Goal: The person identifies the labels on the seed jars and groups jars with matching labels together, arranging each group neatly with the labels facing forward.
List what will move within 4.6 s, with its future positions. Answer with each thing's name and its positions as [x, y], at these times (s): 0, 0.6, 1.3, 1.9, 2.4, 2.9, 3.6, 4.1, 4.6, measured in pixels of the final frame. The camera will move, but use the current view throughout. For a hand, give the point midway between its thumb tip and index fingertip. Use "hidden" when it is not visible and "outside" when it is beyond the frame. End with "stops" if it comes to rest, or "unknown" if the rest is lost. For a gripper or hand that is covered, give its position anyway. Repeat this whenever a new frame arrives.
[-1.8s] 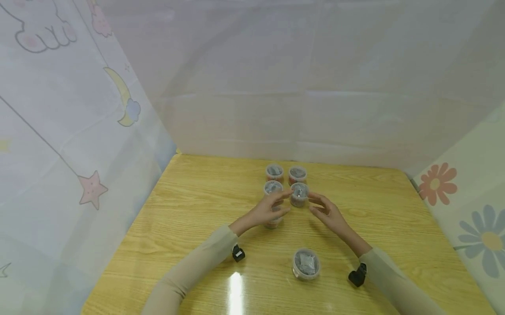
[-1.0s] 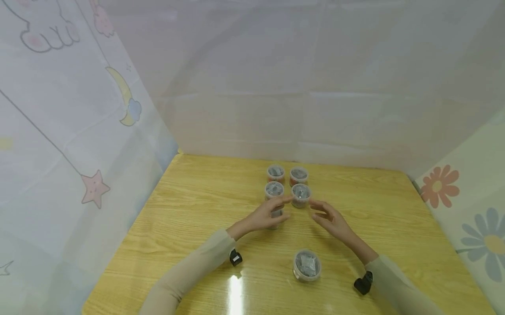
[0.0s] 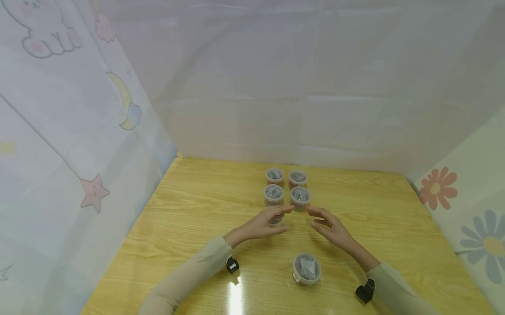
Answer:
left hand: [297, 219] [296, 224] [295, 228] [296, 233] [297, 238] [297, 243] [298, 249] [298, 253] [300, 255]
right hand: [316, 217] [317, 219] [316, 225] [316, 227] [316, 230] [317, 233] [315, 239] [316, 243] [315, 247]

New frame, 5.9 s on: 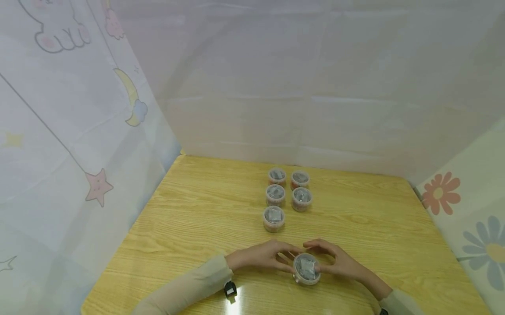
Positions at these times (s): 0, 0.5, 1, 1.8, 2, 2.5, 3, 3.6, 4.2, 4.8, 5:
clear lidded seed jar with red label: [307, 270] [307, 269] [307, 269] [306, 268] [305, 267] [303, 262] [300, 259] [298, 253] [295, 250] [293, 245] [293, 243]
left hand: [304, 265] [304, 264] [304, 264] [305, 263] [304, 262] [302, 259] [299, 255] [298, 252] [297, 249] [295, 243] [294, 241]
right hand: [317, 257] [316, 262] [315, 268] [314, 266] [313, 265] [311, 261] [307, 257] [306, 251] [303, 247] [302, 241] [301, 240]

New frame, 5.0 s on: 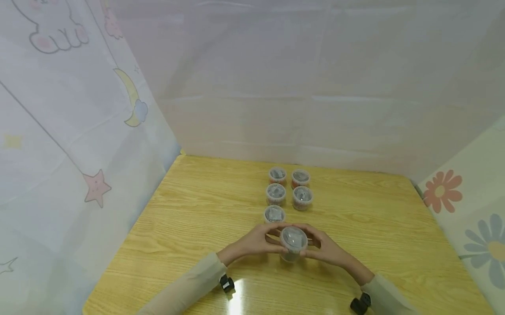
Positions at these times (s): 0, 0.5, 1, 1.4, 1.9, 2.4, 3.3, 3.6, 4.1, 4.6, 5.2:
clear lidded seed jar with red label: [294, 243] [291, 240] [289, 237] [287, 234] [287, 230] [287, 225] [287, 217] [286, 215] stops
left hand: [295, 240] [293, 237] [291, 235] [289, 231] [288, 227] [288, 222] [286, 216] [287, 214] [287, 213] [286, 210] [286, 208]
right hand: [302, 239] [300, 236] [298, 234] [297, 231] [295, 227] [295, 221] [296, 211] [296, 209] [296, 207] [297, 211] [298, 212]

